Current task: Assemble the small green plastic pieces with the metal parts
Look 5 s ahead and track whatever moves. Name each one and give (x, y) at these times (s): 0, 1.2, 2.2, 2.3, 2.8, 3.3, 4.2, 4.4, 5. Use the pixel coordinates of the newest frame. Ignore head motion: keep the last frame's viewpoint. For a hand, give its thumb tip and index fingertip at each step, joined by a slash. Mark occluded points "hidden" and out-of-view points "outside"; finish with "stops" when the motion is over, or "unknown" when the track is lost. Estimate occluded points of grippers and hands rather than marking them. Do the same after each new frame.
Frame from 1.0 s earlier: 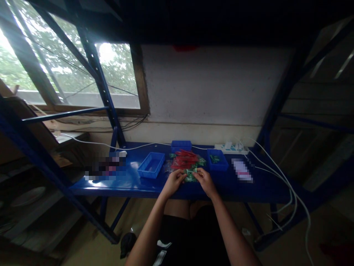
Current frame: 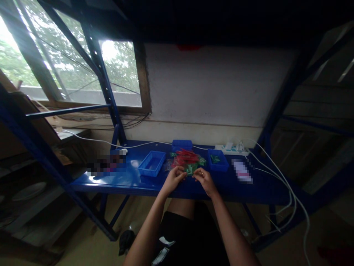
left hand: (188, 173)/(185, 172) (187, 173)/(187, 175) (187, 173)/(187, 175) (188, 173)/(187, 176) (189, 175)/(186, 178) (190, 177)/(184, 181) (189, 175)/(183, 180) stops

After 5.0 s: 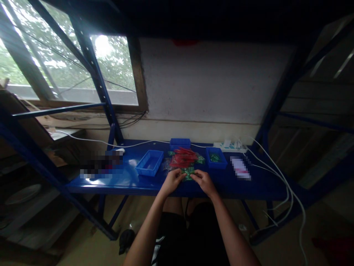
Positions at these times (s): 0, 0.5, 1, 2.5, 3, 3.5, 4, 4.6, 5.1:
left hand: (186, 173)/(179, 179) (186, 173)/(179, 179) (187, 172)/(179, 179) (188, 174)/(184, 180) (187, 171)/(186, 181) (186, 171)/(183, 179) (186, 171)/(183, 179) (184, 172)/(184, 173) (183, 173)/(183, 180)

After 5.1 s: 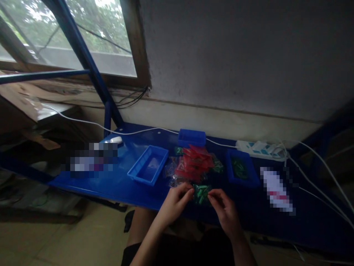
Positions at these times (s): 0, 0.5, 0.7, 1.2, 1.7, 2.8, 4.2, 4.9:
small bag of green plastic pieces: (201, 194) (202, 194) (200, 193) (200, 190) (203, 191) (200, 186) (241, 170) (241, 170)
left hand: (193, 188)/(192, 196) (197, 194)/(192, 202) (196, 192)/(192, 198) (196, 191)/(191, 198) (196, 192)/(194, 197) (195, 190)/(195, 180) (194, 189)/(196, 190) (193, 190)/(196, 191)
right hand: (208, 194)/(207, 195) (208, 193)/(205, 194) (208, 194)/(204, 193) (208, 193)/(205, 192) (210, 193)/(211, 182) (208, 191)/(205, 189) (214, 186)/(214, 172) (210, 173)/(206, 169)

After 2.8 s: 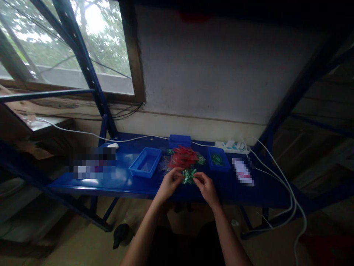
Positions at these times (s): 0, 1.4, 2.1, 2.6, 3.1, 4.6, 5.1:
small bag of green plastic pieces: (189, 176) (217, 160) stops
clear bag of metal parts: hidden hidden (191, 170) (189, 168) (191, 173) (189, 179) (187, 178)
left hand: (184, 177)/(184, 171) (183, 177)/(185, 178) (183, 178)/(185, 179) (181, 175)/(184, 174) (183, 179)/(184, 179) (188, 180)/(187, 183) (187, 180)/(187, 183)
right hand: (194, 177)/(192, 177) (199, 173)/(199, 164) (196, 167)/(193, 165) (193, 166)/(192, 163) (198, 169)/(197, 167) (191, 180)/(190, 183) (189, 180)/(189, 181)

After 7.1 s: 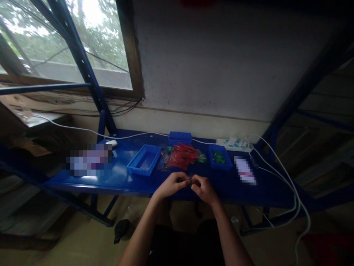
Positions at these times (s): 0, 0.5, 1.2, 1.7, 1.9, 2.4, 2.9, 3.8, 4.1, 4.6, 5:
clear bag of metal parts: (190, 180) (190, 180) (189, 177) (188, 175) (189, 175) (190, 179) (189, 177) (189, 172) (184, 169) (164, 165) (146, 162)
left hand: (190, 182)/(189, 184) (188, 182)/(188, 183) (189, 178)/(188, 181) (188, 176)/(185, 179) (189, 177)/(187, 180) (190, 179)/(189, 181) (188, 176)/(186, 179) (187, 175)/(185, 178) (183, 172)/(180, 176) (159, 158)/(160, 156) (183, 201)/(188, 190)
right hand: (192, 185)/(195, 187) (191, 183)/(192, 184) (192, 178)/(192, 180) (192, 177)/(191, 177) (192, 177)/(192, 177) (194, 179)/(194, 182) (192, 177)/(193, 181) (197, 179)/(192, 173) (196, 178)/(190, 171) (192, 179)/(188, 175) (192, 178)/(188, 175)

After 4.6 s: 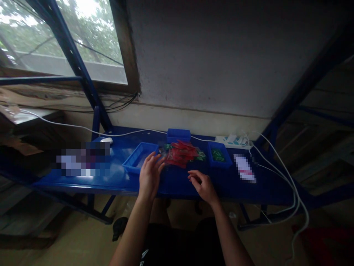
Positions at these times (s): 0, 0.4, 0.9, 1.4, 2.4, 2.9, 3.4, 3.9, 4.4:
clear bag of metal parts: (161, 164) (143, 161) stops
small bag of green plastic pieces: (201, 155) (201, 155) (201, 155) (201, 155) (200, 157) (190, 170) stops
left hand: (156, 156)/(157, 154) (182, 201)/(187, 189) (170, 173)/(171, 173) (171, 171)/(173, 172) (183, 177)/(185, 176) (186, 175)/(186, 172) (189, 175)/(184, 179) (188, 173)/(185, 178) (187, 173)/(185, 175)
right hand: (191, 178)/(186, 173) (191, 176)/(187, 174) (191, 176)/(187, 174) (192, 174)/(188, 172) (202, 160)/(200, 159) (194, 170)/(191, 171) (192, 174)/(191, 174) stops

